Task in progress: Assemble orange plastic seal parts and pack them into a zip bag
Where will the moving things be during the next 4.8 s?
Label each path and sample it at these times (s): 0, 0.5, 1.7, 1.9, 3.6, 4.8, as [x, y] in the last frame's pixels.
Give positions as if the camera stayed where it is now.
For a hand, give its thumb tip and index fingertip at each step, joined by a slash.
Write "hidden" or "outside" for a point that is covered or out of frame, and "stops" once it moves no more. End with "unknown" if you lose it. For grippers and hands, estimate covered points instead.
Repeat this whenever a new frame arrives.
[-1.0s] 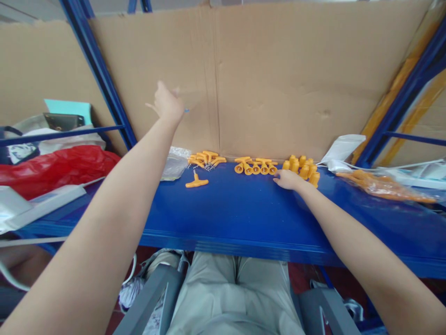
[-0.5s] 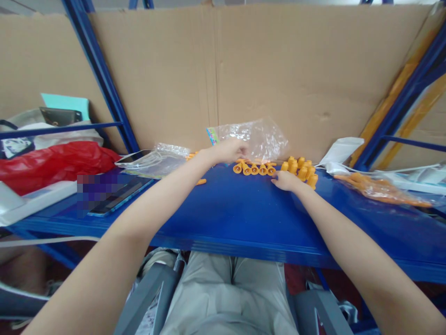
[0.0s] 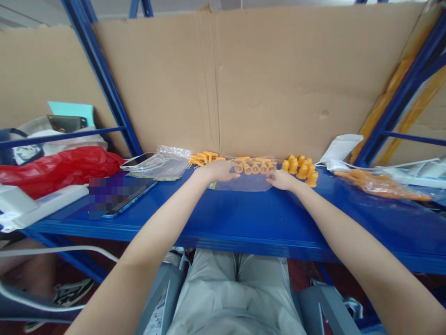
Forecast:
clear zip bag with colorful header: [240, 175] [245, 174] [241, 175] [242, 173] [241, 173] [215, 156]
orange T-handle with metal screw: [198, 182] [198, 182] [198, 183] [198, 183] [204, 168] [203, 169]
left hand: [239, 177]/[239, 168] [238, 184]/[237, 177] unknown
right hand: [268, 179]/[265, 180] [269, 178]/[266, 181] [263, 176]/[263, 180] [263, 173]/[264, 179] [263, 167]/[264, 172] [239, 150]/[238, 149]

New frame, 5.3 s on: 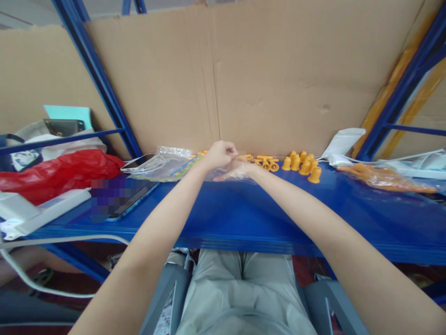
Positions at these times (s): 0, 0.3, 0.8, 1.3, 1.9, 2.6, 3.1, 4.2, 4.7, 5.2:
clear zip bag with colorful header: [213, 169] [210, 176] [215, 176] [219, 176] [218, 177] [218, 177] [216, 181] [206, 180] [231, 176] [235, 178]
orange T-shaped part with socket end: [266, 165] [266, 165] [266, 165] [264, 163] [265, 163] [267, 151] [252, 176] [251, 180] hidden hidden
left hand: [235, 155]/[235, 157] [231, 159]/[232, 163] [226, 159]/[228, 164] [232, 162]/[235, 165] [234, 164]/[237, 167] [234, 162]/[236, 164] [242, 164]/[245, 167] [236, 186]/[232, 179] [263, 167]/[263, 169] [251, 155]/[246, 161]

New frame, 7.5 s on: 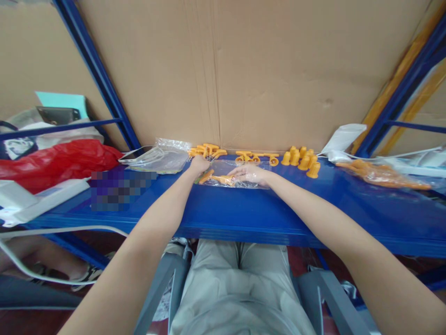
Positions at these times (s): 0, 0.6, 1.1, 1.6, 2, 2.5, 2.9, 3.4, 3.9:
orange T-shaped part with socket end: [273, 159] [273, 159] [273, 159] [273, 159] [272, 161] [274, 155] [266, 138] [259, 165] [243, 170]
right hand: [230, 181]/[226, 179] [227, 182]/[226, 181] [230, 181]/[229, 183] [274, 151]/[272, 148] [269, 165]/[268, 159] [276, 154]/[273, 152] [274, 132]/[272, 130] [265, 161]/[266, 158] [248, 170]/[248, 162]

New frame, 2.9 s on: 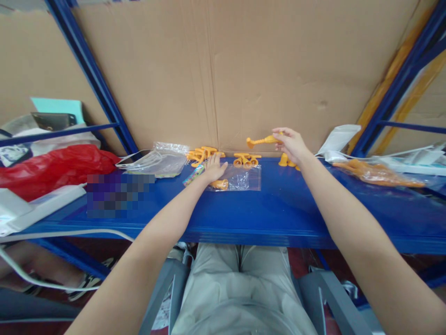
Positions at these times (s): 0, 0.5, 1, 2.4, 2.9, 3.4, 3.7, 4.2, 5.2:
clear zip bag with colorful header: [225, 178] [225, 177] [224, 179] [231, 179] [230, 177] [230, 177] [230, 177] [231, 177] [235, 177]
orange T-shaped part with socket end: [263, 140] [257, 167] [241, 172] [238, 172] [225, 170] [225, 170] [228, 170] [230, 171] [231, 171]
orange T-shaped part with socket end: [254, 161] [254, 161] [254, 161] [254, 161] [254, 161] [254, 161] [254, 161] [254, 161] [265, 143]
left hand: [226, 162]/[221, 154] [226, 162]/[222, 154] [226, 161]/[223, 154] [233, 161]/[232, 156] unknown
right hand: [271, 134]/[269, 132] [264, 163]/[264, 159] [246, 172]/[246, 164] [235, 179]/[229, 169] [232, 174]/[234, 173] [232, 172]/[233, 167] [234, 172]/[234, 166] [239, 158]/[234, 164] unknown

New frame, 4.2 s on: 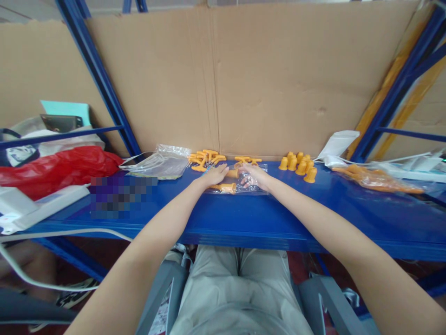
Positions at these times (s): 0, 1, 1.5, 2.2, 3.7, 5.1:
orange T-shaped part with socket end: [255, 161] [265, 147] [270, 141] [268, 127] [277, 164] [242, 166]
left hand: [228, 168]/[229, 165] [229, 170]/[229, 168] [229, 170]/[230, 168] [230, 169]/[230, 167] [248, 168]/[259, 169] [247, 154]/[255, 153]

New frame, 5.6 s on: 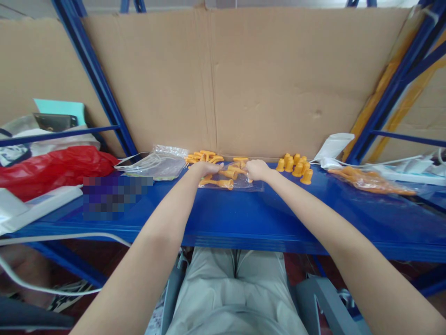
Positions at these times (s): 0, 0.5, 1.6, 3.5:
right hand: [247, 173]/[247, 172] [246, 174]/[243, 175] [229, 176]/[232, 177] [268, 169]/[265, 165]

